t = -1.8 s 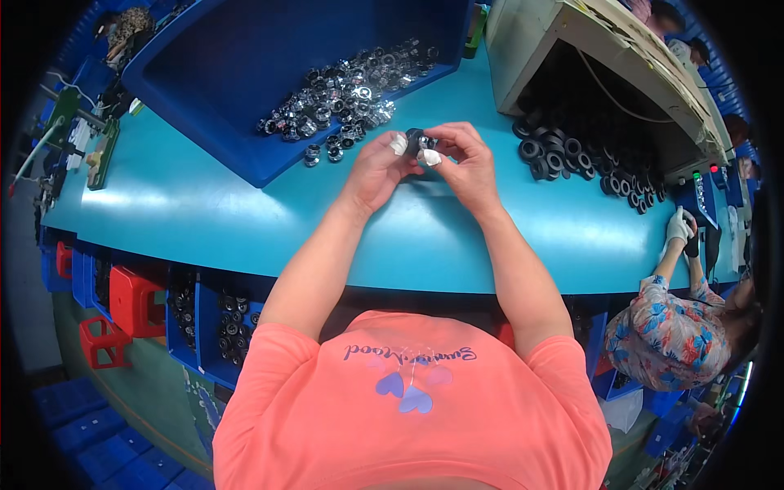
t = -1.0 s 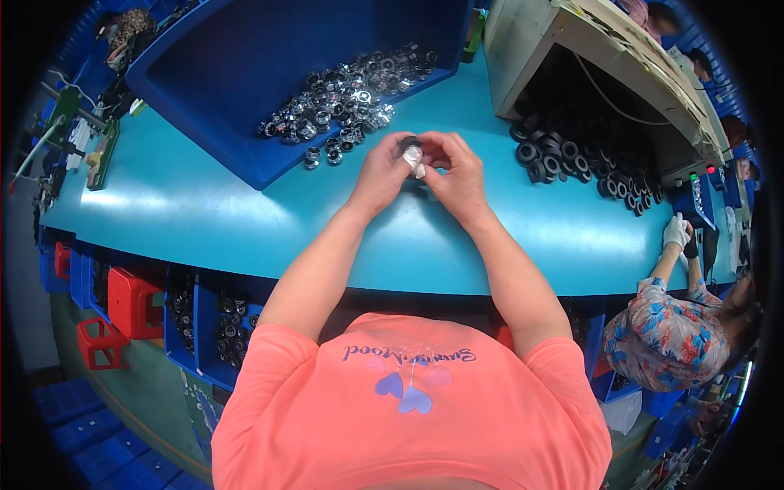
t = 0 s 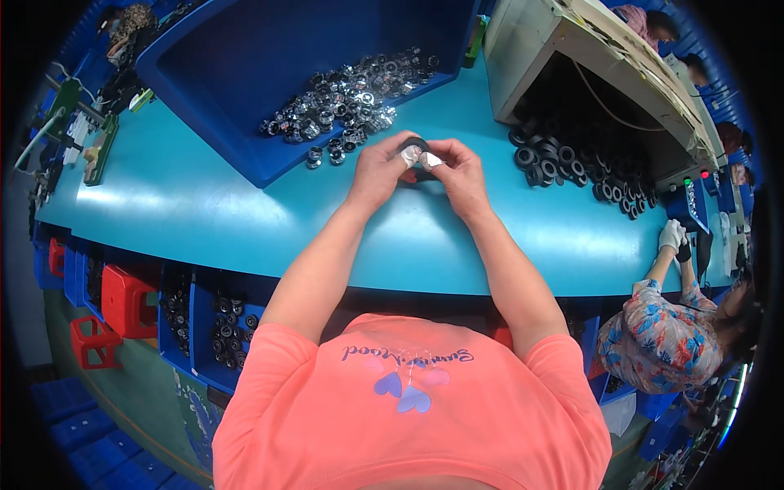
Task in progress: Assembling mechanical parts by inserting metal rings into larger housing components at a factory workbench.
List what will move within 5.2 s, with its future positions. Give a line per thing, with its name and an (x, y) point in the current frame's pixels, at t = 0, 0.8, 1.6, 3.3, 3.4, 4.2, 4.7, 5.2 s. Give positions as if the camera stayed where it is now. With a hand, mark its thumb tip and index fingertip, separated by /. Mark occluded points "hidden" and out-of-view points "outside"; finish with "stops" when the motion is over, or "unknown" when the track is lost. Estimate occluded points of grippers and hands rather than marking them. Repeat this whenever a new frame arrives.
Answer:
left hand: (416, 152)/(423, 143) (413, 148)/(417, 142) (407, 149)/(413, 138) (428, 169)/(424, 139) (429, 169)/(425, 140) (423, 171)/(429, 141) (427, 167)/(421, 137) (425, 174)/(426, 139)

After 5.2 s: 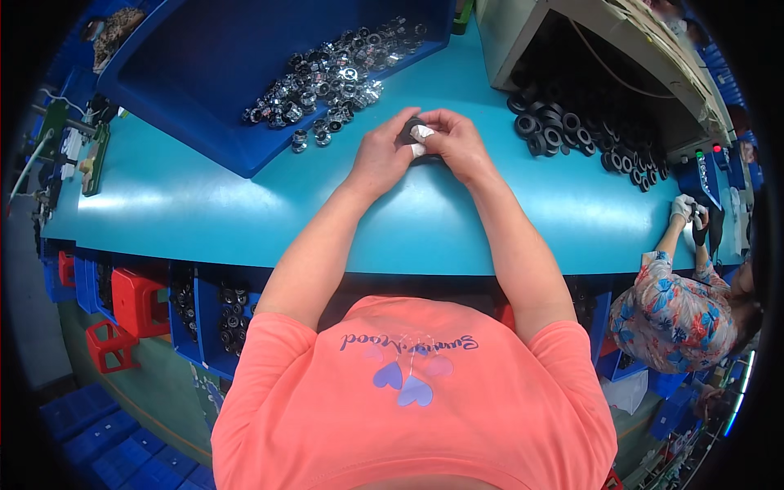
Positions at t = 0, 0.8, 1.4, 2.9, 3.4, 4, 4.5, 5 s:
left hand: (417, 147)/(416, 111) (421, 143)/(417, 109) (423, 143)/(422, 111) (395, 120)/(406, 118) (418, 145)/(415, 114) (412, 135)/(406, 110) (409, 131)/(415, 114) (419, 145)/(418, 114)
right hand: (418, 131)/(415, 123) (422, 128)/(415, 115) (425, 123)/(422, 104) (406, 134)/(405, 137) (418, 122)/(413, 135) (425, 114)/(415, 120) (421, 117)/(417, 131) (418, 122)/(415, 135)

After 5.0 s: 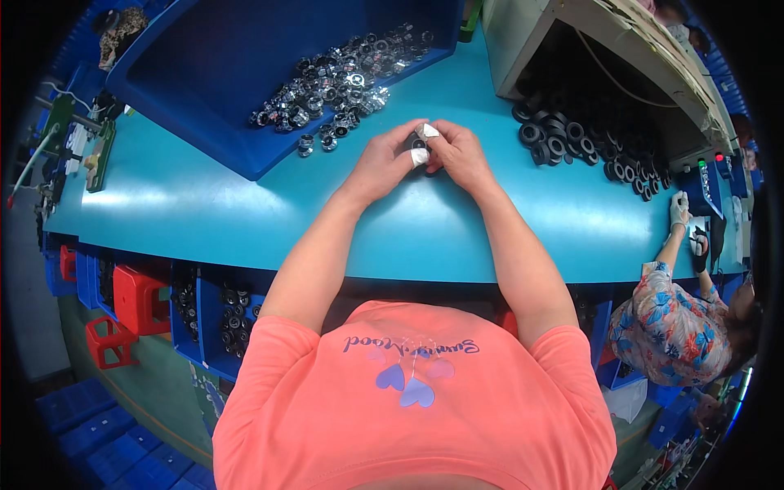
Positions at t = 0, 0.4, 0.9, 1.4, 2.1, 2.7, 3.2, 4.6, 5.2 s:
black rubber tire: (416, 142) (419, 129) (419, 137) (420, 142) (419, 133) (416, 125) (413, 127) hidden hidden
chrome wheel hub: (418, 143) (420, 129) (420, 139) (420, 142) (421, 133) (416, 125) (414, 128) hidden hidden
black rubber tire: hidden hidden hidden hidden hidden hidden hidden (421, 160) (346, 192)
left hand: (424, 152)/(424, 121) (419, 145)/(417, 117) (416, 142)/(426, 125) (427, 161)/(428, 126) (427, 151)/(426, 117) (395, 120)/(409, 117) (408, 132)/(414, 114) (397, 180)/(405, 152) (320, 191)/(347, 166)
right hand: (423, 129)/(421, 142) (430, 120)/(417, 130) (429, 129)/(419, 139) (429, 125)/(420, 139) (433, 121)/(422, 129) (424, 139)/(419, 118) (422, 143)/(418, 119) (431, 181)/(427, 165) (404, 97)/(387, 78)

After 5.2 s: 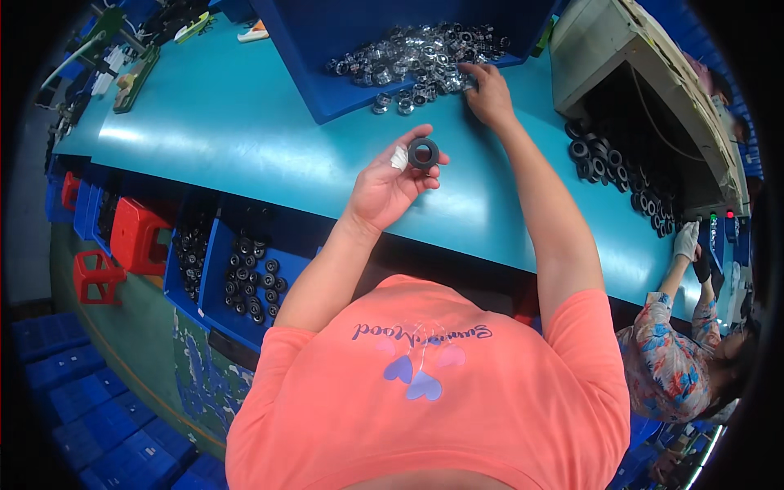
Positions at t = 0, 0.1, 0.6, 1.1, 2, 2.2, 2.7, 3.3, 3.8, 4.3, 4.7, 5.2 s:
black rubber tire: (423, 153) (420, 153) (422, 158) (448, 180) (483, 239) (482, 240) (466, 250) (472, 268) (461, 279) (461, 276) (464, 270) (470, 280)
chrome wheel hub: (469, 82) (468, 82) (477, 94) (479, 175) (493, 245) (487, 249) (463, 254) (468, 272) (457, 281) (459, 277) (462, 272) (468, 282)
left hand: (400, 145)/(427, 130) (397, 146)/(424, 131) (400, 156)/(424, 135) (464, 202)/(453, 164) (482, 256)/(487, 219) (480, 258)/(485, 223) (469, 254)/(477, 235) (475, 273)/(484, 258) (466, 282)/(473, 266) (464, 278)/(471, 261) (468, 285)/(476, 254) (460, 291)/(482, 262)
right hand: (475, 88)/(463, 67) (470, 88)/(460, 67) (477, 102)/(478, 86) (493, 182)/(478, 162) (491, 261)/(504, 241) (488, 265)/(499, 247) (483, 271)/(494, 249) (478, 281)/(482, 264) (467, 296)/(473, 274) (466, 295)/(472, 272) (472, 287)/(472, 265) (466, 283)/(466, 270)

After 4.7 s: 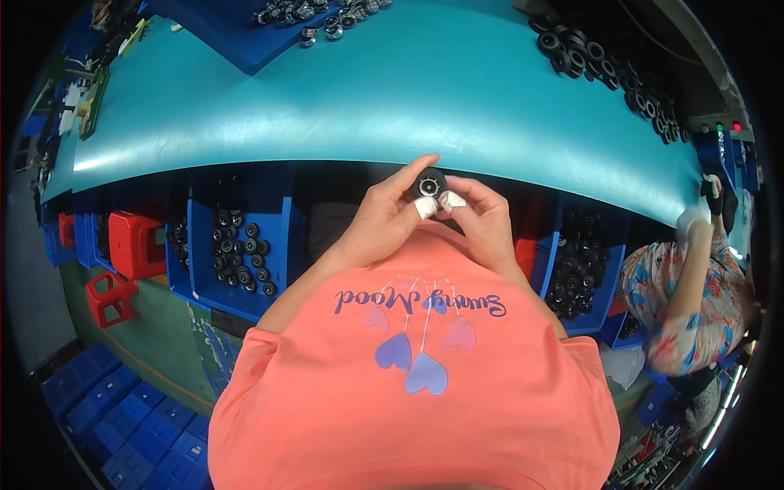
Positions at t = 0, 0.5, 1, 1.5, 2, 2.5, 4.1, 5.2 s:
black rubber tire: (430, 185) (440, 196) (433, 191) (427, 198) (427, 193) (430, 203) (353, 202) hidden
chrome wheel hub: (429, 187) (439, 199) (435, 191) (426, 200) (428, 193) (424, 204) hidden hidden
left hand: (436, 201)/(440, 163) (430, 211)/(449, 172) (443, 211)/(443, 176) (432, 201)/(434, 180) (437, 216)/(435, 175) (437, 221)/(434, 185) (363, 219)/(359, 183) (526, 139)/(534, 134)
right hand: (443, 204)/(440, 179) (437, 202)/(435, 186) (447, 196)/(439, 184) (447, 205)/(441, 190) (448, 194)/(435, 184) (436, 206)/(419, 195) (452, 201)/(442, 186) outside

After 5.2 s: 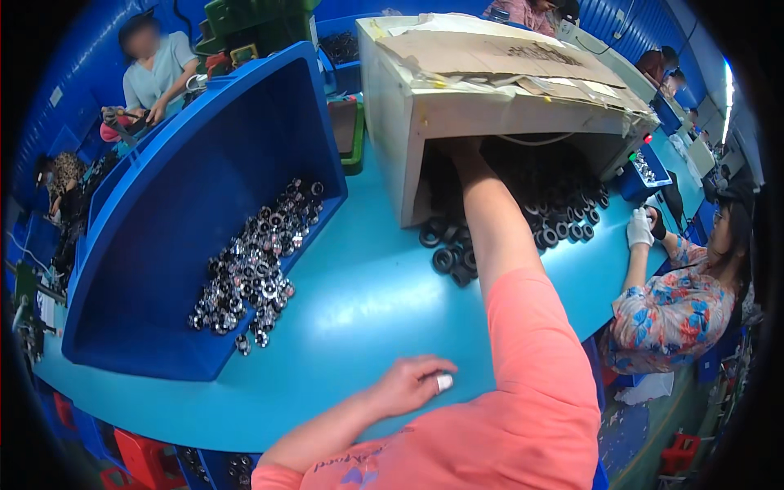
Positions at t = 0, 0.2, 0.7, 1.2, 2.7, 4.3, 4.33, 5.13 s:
black rubber tire: hidden hidden hidden hidden (393, 314) (395, 283) stops
black rubber tire: hidden hidden hidden hidden (357, 334) (299, 337) (299, 336) (306, 339)
left hand: (446, 381)/(452, 371) (440, 382)/(451, 369) (433, 379)/(450, 364) (442, 377)/(452, 365) (371, 330)/(361, 299) (276, 351)/(297, 330) (275, 351)/(297, 328) (282, 352)/(297, 330)
right hand: (435, 112)/(445, 95) (430, 102)/(441, 86) (426, 105)/(436, 90) (409, 106)/(416, 93) (406, 318)/(398, 278) (321, 305)/(303, 282) (315, 304)/(297, 280) (331, 331)/(318, 310)

